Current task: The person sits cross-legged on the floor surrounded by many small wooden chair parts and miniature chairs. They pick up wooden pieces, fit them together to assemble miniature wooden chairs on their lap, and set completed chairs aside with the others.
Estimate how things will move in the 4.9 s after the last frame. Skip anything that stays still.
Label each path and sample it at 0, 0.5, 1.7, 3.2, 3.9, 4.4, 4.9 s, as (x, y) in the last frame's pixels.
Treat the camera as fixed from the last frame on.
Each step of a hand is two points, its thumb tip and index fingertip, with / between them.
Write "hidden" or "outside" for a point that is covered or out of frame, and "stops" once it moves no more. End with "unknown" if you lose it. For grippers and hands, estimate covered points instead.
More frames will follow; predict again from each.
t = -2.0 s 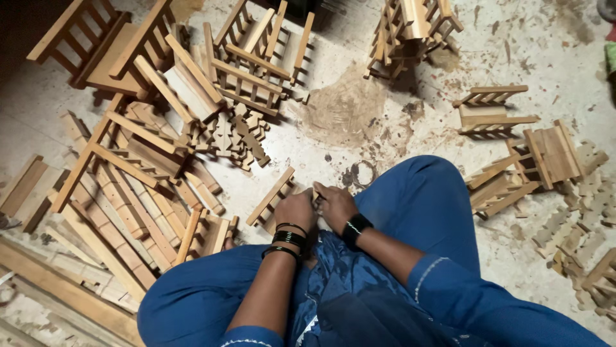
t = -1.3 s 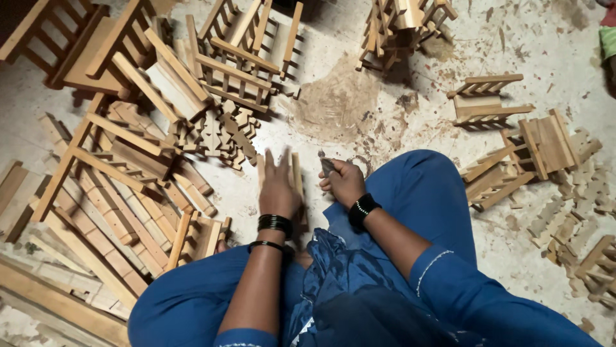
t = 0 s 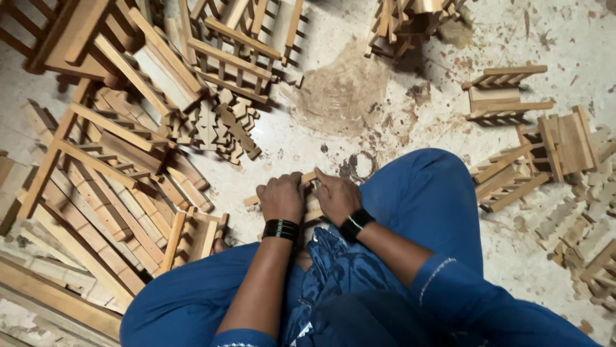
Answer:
right hand: (320, 184)/(316, 169) (316, 184)/(313, 168) (315, 184)/(306, 167) stops

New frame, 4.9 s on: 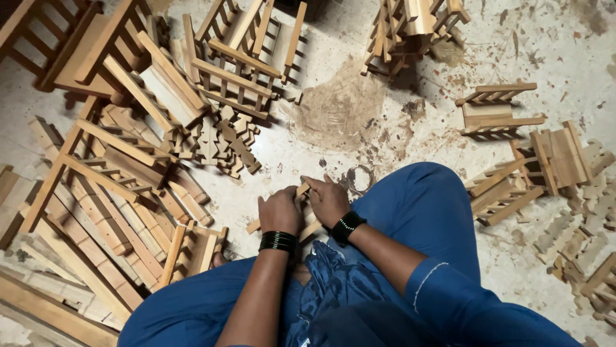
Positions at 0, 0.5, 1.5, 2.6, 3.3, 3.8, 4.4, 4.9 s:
left hand: (300, 197)/(297, 193) (299, 196)/(297, 194) (300, 198)/(297, 199) (316, 201)/(306, 183) (317, 201)/(308, 204) stops
right hand: (317, 190)/(304, 178) (318, 194)/(306, 182) (318, 191)/(304, 179) (328, 186)/(317, 179) (325, 200)/(316, 185) (324, 194)/(315, 185) (327, 194)/(314, 181) (321, 194)/(310, 183)

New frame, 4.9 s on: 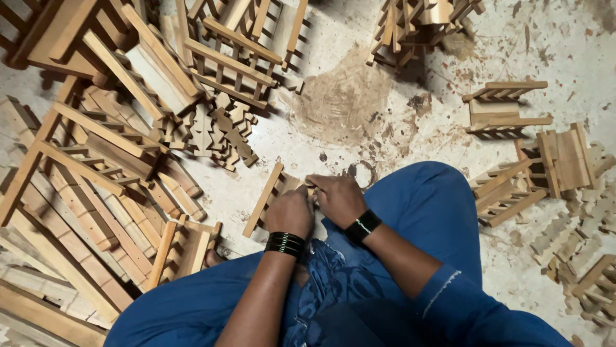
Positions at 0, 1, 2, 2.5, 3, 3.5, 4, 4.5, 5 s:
small wooden slatted chair frame: (281, 204) (280, 205) (279, 206) (279, 205) (279, 205) (279, 206) (276, 207) (279, 197) (293, 199)
left hand: (312, 197)/(304, 197) (310, 198)/(299, 203) (309, 197)/(303, 198) (309, 199)/(304, 196) (309, 199)/(305, 196) (308, 198)/(303, 198) (307, 201)/(304, 195) (307, 185)/(284, 153) (290, 188)/(288, 154)
right hand: (318, 187)/(307, 176) (313, 193)/(306, 179) (314, 191)/(306, 182) (315, 193)/(307, 182) (319, 190)/(309, 181) (316, 191)/(305, 180) (313, 195)/(306, 184) (318, 174)/(307, 163) (318, 169)/(308, 156)

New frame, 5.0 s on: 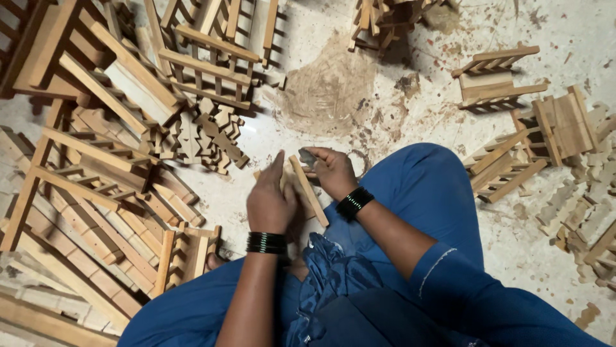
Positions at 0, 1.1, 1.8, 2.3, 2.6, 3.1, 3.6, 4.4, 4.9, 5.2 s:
small wooden slatted chair frame: (292, 195) (283, 202) (294, 208) (297, 208) (296, 207) (298, 208) (305, 215) stops
small dark piece of sandpaper: (307, 156) (311, 167) (305, 171) hidden hidden hidden hidden hidden hidden hidden
left hand: (287, 184)/(281, 151) (298, 183)/(288, 184) (298, 183)/(290, 189) (295, 183)/(290, 188) (299, 183)/(291, 187) (295, 183)/(287, 183) (308, 187)/(301, 184) (305, 185)/(300, 185) stops
right hand: (315, 162)/(304, 150) (320, 170)/(309, 161) (315, 177)/(300, 164) (311, 181)/(297, 163) (311, 178)/(298, 164) (314, 180)/(298, 167) (318, 178)/(306, 168) stops

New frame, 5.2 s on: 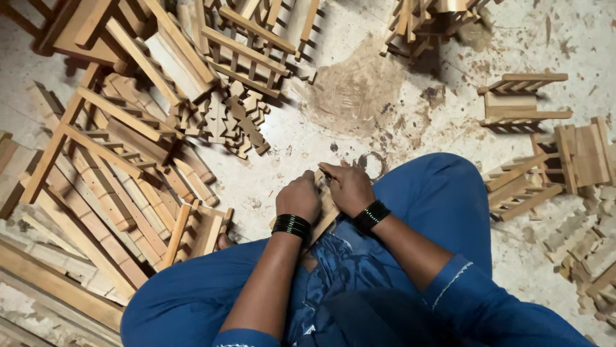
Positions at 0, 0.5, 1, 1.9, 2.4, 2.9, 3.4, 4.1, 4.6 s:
small wooden slatted chair frame: (312, 207) (311, 208) (311, 210) (312, 207) (301, 189) (312, 196) (331, 178) (321, 185) (317, 185)
small dark piece of sandpaper: hidden hidden hidden hidden (328, 166) (336, 141) hidden hidden hidden
left hand: (313, 186)/(311, 182) (315, 186)/(312, 185) (316, 187)/(314, 186) (311, 183)/(307, 180) (329, 191)/(282, 142) (304, 163)/(301, 166) (296, 138)/(316, 144) (303, 145)/(308, 153) (287, 150)/(291, 145)
right hand: (333, 176)/(318, 163) (330, 177)/(317, 166) (332, 177)/(320, 165) (327, 171)/(315, 160) (339, 169)/(325, 157) (342, 145)/(333, 131) (318, 201)/(310, 191) (330, 208)/(326, 202) (322, 193)/(317, 172)

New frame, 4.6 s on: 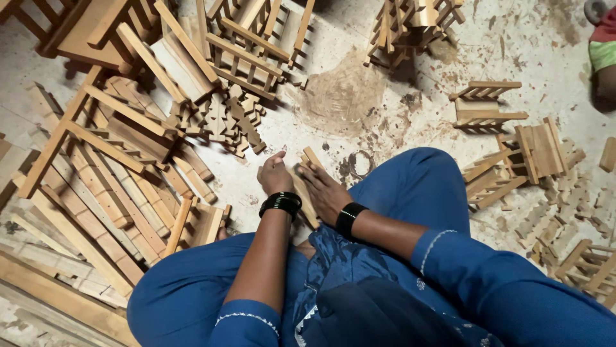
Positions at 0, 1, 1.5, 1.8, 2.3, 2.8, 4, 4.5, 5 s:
small wooden slatted chair frame: (306, 191) (299, 187) (296, 187) (301, 185) (302, 186) (293, 183) (308, 184) (312, 181) (311, 179)
left hand: (277, 157)/(281, 153) (274, 160)/(270, 153) (276, 164)/(272, 156) (280, 162)/(275, 155) (285, 164)/(278, 152) (274, 158)/(255, 146) (311, 182)/(307, 163) (316, 170)/(315, 157) (305, 160)/(310, 160)
right hand: (312, 197)/(307, 178) (310, 212)/(299, 196) (300, 199)/(290, 179) (308, 207)/(300, 185) (312, 201)/(304, 177) (302, 207)/(294, 190) (332, 155)/(328, 151) (332, 167)/(340, 171) (335, 179)/(343, 181)

